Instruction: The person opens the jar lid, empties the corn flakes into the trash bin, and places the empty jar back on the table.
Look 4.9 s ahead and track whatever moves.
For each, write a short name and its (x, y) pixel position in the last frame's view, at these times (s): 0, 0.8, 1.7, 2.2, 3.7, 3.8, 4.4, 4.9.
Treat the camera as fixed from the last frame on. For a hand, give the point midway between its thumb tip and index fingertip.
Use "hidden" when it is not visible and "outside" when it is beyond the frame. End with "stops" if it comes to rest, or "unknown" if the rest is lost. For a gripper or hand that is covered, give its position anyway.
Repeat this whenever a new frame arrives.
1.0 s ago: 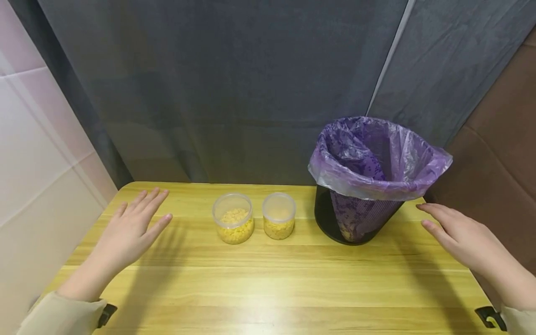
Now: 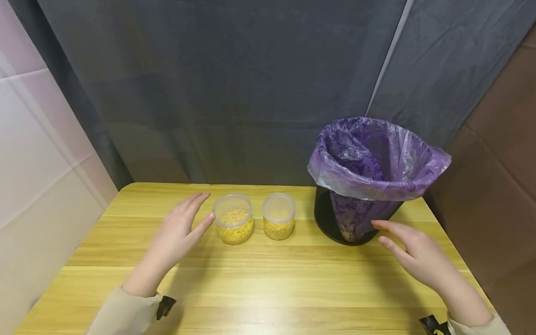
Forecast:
left hand: (202, 204) (246, 206) (268, 208) (271, 205) (275, 205) (276, 206) (276, 208) (276, 213)
right hand: (363, 229) (332, 227) (300, 224) (292, 219) (276, 217) stops

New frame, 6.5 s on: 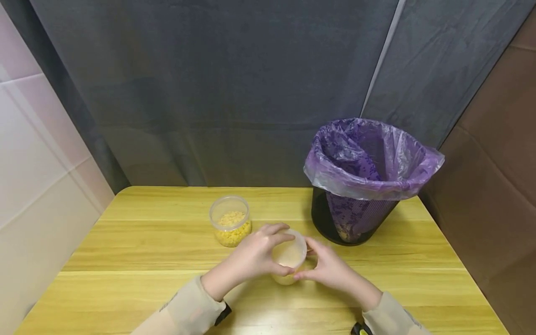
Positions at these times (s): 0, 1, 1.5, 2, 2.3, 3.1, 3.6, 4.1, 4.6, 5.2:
small clear plastic jar of corn flakes: (286, 264) (288, 278) (289, 281) stops
round translucent jar lid: (288, 249) (289, 265) stops
left hand: (282, 253) (283, 268) (284, 267) (285, 268) (286, 267) (285, 272) (285, 273) (284, 274) (286, 272) (287, 264)
right hand: (282, 254) (282, 269) stops

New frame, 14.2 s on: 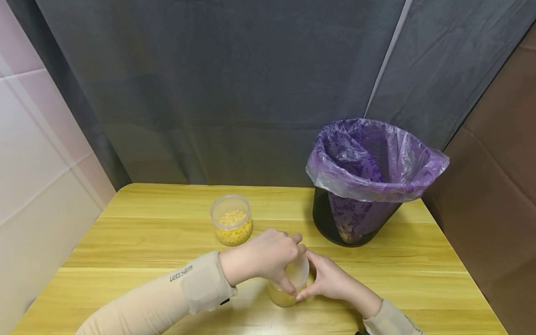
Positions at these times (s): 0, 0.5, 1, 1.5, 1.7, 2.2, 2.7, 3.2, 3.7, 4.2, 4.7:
round translucent jar lid: (291, 270) (293, 269) (290, 270) (289, 269) (289, 269) (289, 270) (290, 269) (291, 269) (292, 266) (293, 252) (291, 238)
left hand: (284, 273) (285, 272) (282, 278) (279, 273) (279, 273) (280, 275) (285, 274) (286, 271) (284, 269) (288, 253) (289, 238)

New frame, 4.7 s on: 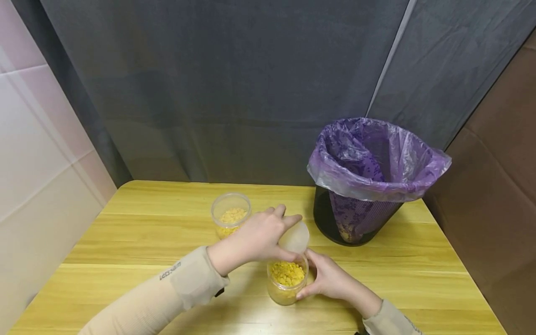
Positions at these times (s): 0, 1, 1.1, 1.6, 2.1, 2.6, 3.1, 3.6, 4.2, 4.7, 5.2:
round translucent jar lid: (291, 236) (280, 224) (279, 224) (274, 230) (271, 235) (268, 244) (266, 250) stops
left hand: (290, 236) (277, 224) (276, 224) (270, 229) (266, 236) (264, 244) (262, 249) (257, 254) stops

